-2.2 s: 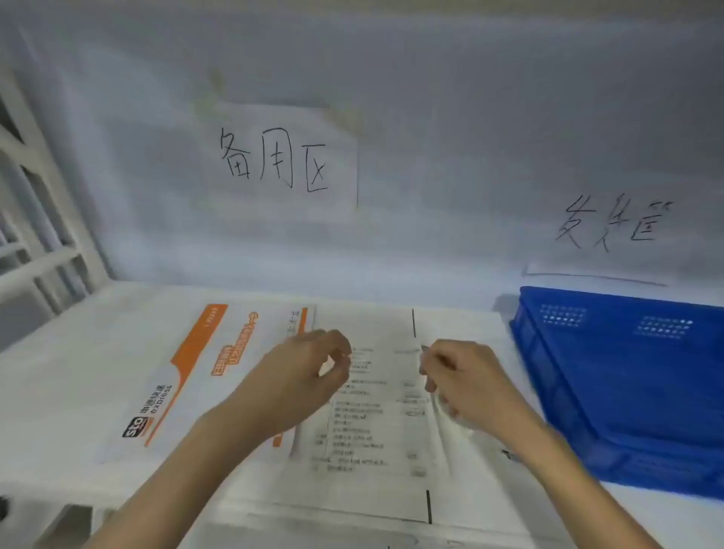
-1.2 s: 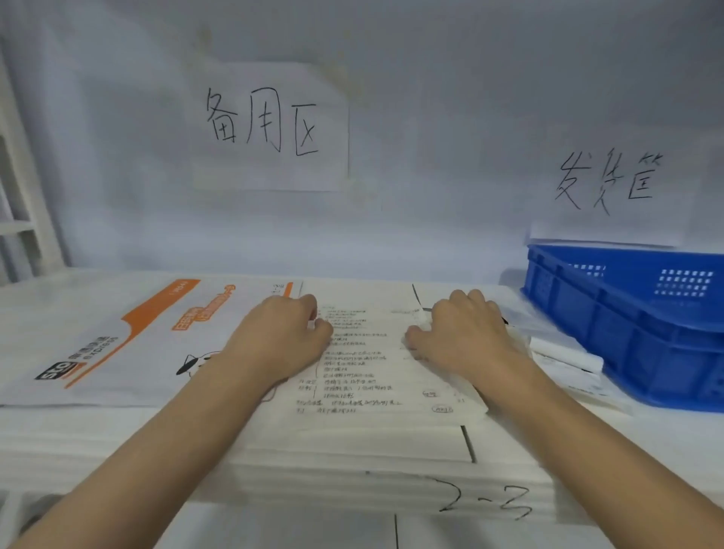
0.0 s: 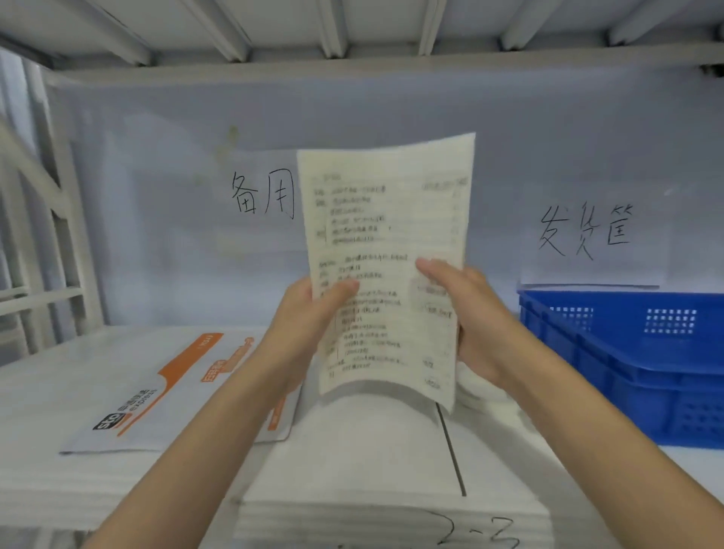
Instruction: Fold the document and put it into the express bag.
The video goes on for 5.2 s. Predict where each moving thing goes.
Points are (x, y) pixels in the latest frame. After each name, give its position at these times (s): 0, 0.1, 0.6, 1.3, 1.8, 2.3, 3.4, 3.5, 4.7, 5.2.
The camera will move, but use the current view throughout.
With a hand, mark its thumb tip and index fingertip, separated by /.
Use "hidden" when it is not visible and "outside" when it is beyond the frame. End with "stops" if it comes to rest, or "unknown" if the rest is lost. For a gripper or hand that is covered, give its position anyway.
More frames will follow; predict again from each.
handwritten paper document: (385, 272) (377, 314) (372, 314) (394, 323) (411, 316) (438, 312) (440, 298) (439, 299) (380, 355) (391, 357)
white and orange express envelope: (192, 387) (192, 387) (192, 387) (222, 385) (216, 387) (230, 395) (269, 427) (269, 435) (300, 474) (295, 467)
left hand: (352, 281)/(365, 273) (354, 313)/(366, 304) (351, 343)/(374, 337) (214, 382)/(152, 388) (317, 369)/(272, 375) (316, 347)/(293, 354) (201, 392)/(206, 362) (224, 406)/(221, 367) (415, 439)/(413, 390) (361, 426)/(380, 410)
right hand: (414, 260)/(396, 254) (396, 304)/(384, 291) (397, 310)/(372, 310) (421, 327)/(408, 321) (437, 321)/(424, 313) (456, 316)/(447, 306) (453, 314)/(435, 306) (453, 314)/(435, 307) (404, 366)/(384, 352) (416, 378)/(397, 362)

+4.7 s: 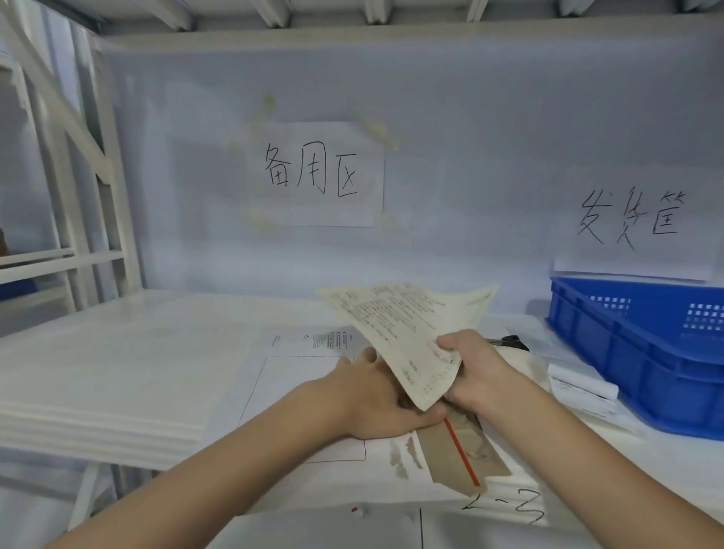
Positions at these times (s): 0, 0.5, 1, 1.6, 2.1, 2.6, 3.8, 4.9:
handwritten paper document: (409, 331) (421, 333) (425, 345) (480, 329) (484, 318) (484, 340) (426, 401) hidden
white and orange express envelope: (328, 436) (324, 428) (334, 427) (333, 425) (335, 423) (333, 422) (338, 418) (335, 414)
left hand: (443, 411)/(440, 367) (390, 396)/(409, 383) (396, 388)/(406, 356) (402, 361)/(410, 371) (401, 353)/(407, 372) (399, 345)/(397, 368) (382, 351)/(395, 354) (382, 348)/(389, 352)
right hand: (432, 343)/(412, 328) (445, 355)/(425, 338) (454, 355)/(437, 346) (504, 327)/(483, 314) (507, 307)/(484, 297) (497, 324)/(475, 321) (398, 373)/(378, 374) (388, 375)/(381, 377)

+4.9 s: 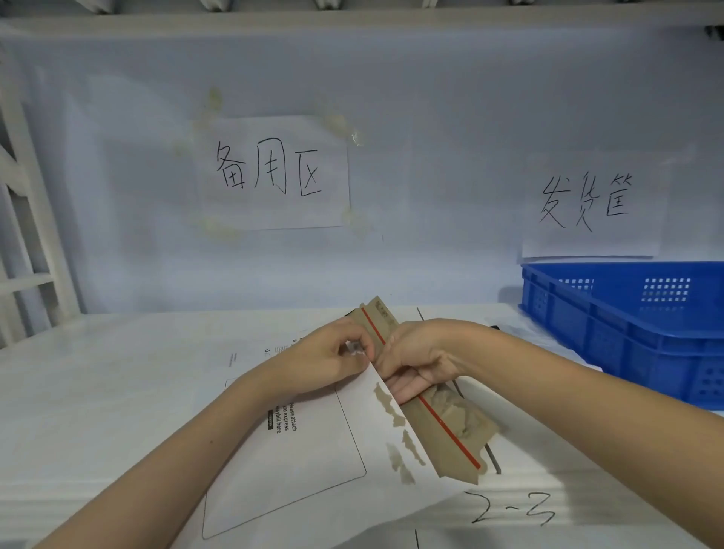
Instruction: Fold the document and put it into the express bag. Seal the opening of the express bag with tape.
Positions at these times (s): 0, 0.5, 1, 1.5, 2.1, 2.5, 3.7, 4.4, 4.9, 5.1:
white and orange express envelope: (322, 436) (317, 429) (351, 432) (341, 430) (352, 430) (346, 427) (344, 420) (373, 419) (419, 418) (410, 413)
white tape roll: hidden (515, 356) (515, 356) (515, 356) (515, 356) (515, 356) (515, 356) (528, 327) (457, 276) (418, 283)
left hand: (367, 356)/(375, 360) (358, 354)/(361, 358) (348, 352)/(355, 349) (320, 368)/(275, 300) (332, 376)/(336, 329) (306, 381)/(309, 351) (279, 407)/(293, 355) (301, 409)/(305, 361) (352, 385)/(341, 355) (343, 335)/(341, 347)
right hand: (375, 384)/(369, 387) (423, 324)/(422, 330) (439, 344)/(437, 322) (433, 343)/(421, 347) (409, 368)/(398, 374) (401, 367)/(441, 377) (410, 363)/(425, 361) (495, 315)/(508, 334) (461, 260)/(445, 270) (411, 264)/(417, 278)

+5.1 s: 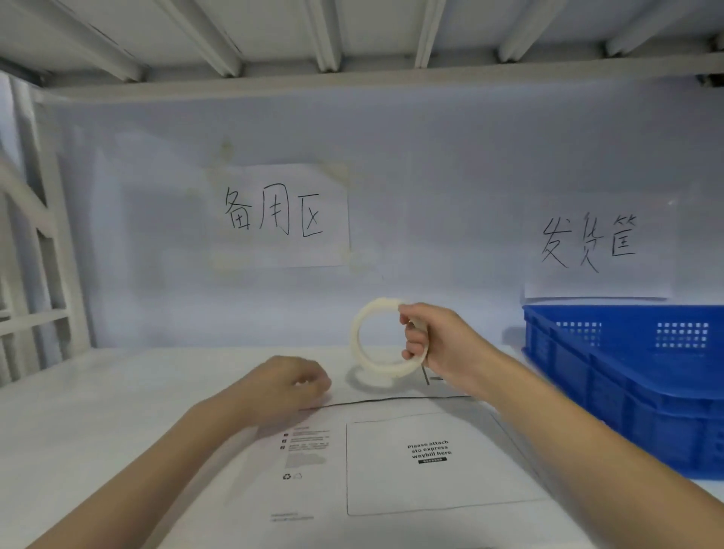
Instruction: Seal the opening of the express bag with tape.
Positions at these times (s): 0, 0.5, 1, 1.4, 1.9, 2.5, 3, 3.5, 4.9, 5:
white tape roll: (389, 337) (353, 381) (356, 353) (360, 366) (346, 357) (346, 335) (386, 355) (364, 356) (378, 371) (381, 373)
left hand: (330, 380)/(329, 392) (335, 344)/(340, 363) (314, 332)/(333, 343) (347, 366)/(357, 351) (325, 358)/(336, 355) (312, 326)/(333, 346) (320, 342)/(328, 342) (345, 359)/(348, 353) (322, 342)/(321, 355) (319, 342)/(320, 354)
right hand: (399, 309)/(404, 324) (358, 356)/(353, 357) (363, 346)/(364, 358) (356, 372)/(359, 369) (356, 355)/(355, 379) (381, 340)/(359, 345) (373, 340)/(374, 349) (344, 375)/(348, 376) (347, 378)/(342, 336) (347, 379)/(346, 332)

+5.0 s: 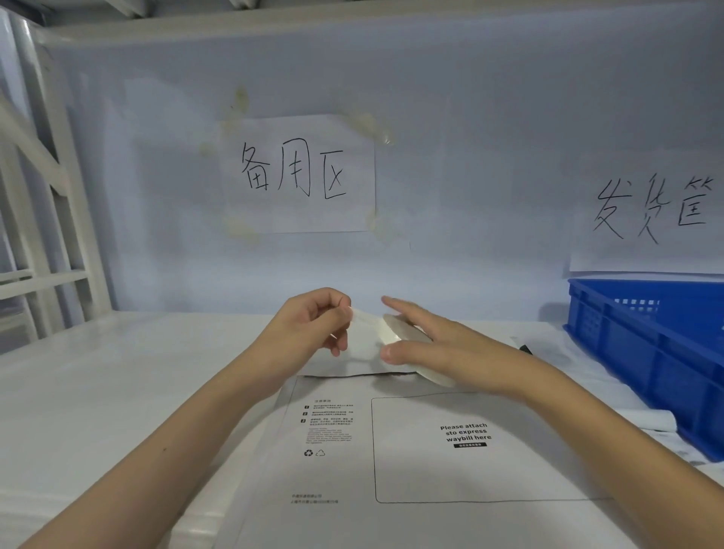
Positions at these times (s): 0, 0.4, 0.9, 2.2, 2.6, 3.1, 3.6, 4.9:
white tape roll: (414, 348) (393, 343) (401, 322) (422, 308) (420, 317) (415, 320) (387, 277) (371, 296)
left hand: (345, 311)/(346, 324) (328, 311)/(328, 323) (305, 340)/(293, 342) (311, 328)/(311, 334) (342, 370)/(345, 372) (343, 379)/(349, 378) (333, 364)/(337, 367) (344, 344)/(349, 335)
right hand: (378, 353)/(375, 301) (392, 310)/(412, 342) (366, 301)/(388, 318) (398, 278)/(405, 296) (393, 284)/(402, 305) (384, 283)/(394, 304) (359, 228)/(369, 254) (357, 250)/(358, 276)

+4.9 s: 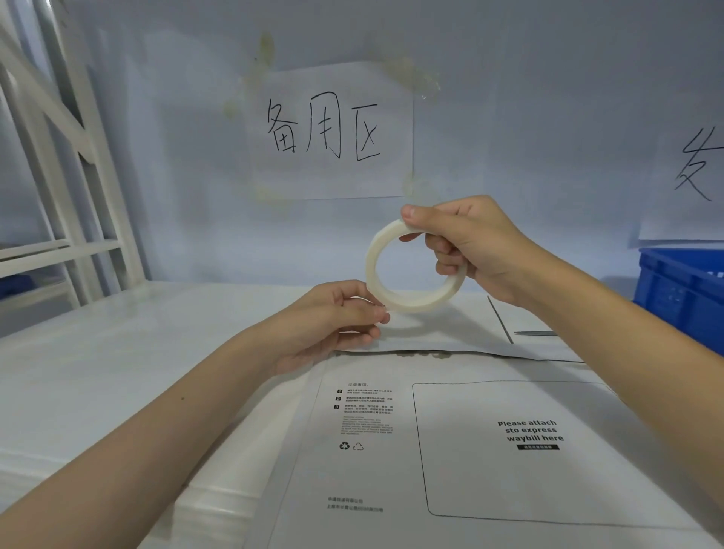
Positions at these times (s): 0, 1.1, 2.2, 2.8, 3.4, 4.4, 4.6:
white tape roll: (415, 265) (461, 286) (455, 328) (453, 330) (457, 330) (499, 330) (497, 328)
left hand: (384, 317)/(389, 308) (347, 318)/(332, 322) (328, 358)/(313, 341) (332, 361)/(314, 349) (334, 361)/(315, 354) (333, 363)/(324, 348) (333, 364)/(327, 349)
right hand: (402, 210)/(401, 241) (434, 245)/(442, 268) (404, 305)/(429, 322) (401, 306)/(426, 323) (403, 311)/(426, 326) (442, 321)/(482, 324) (469, 290)/(519, 316)

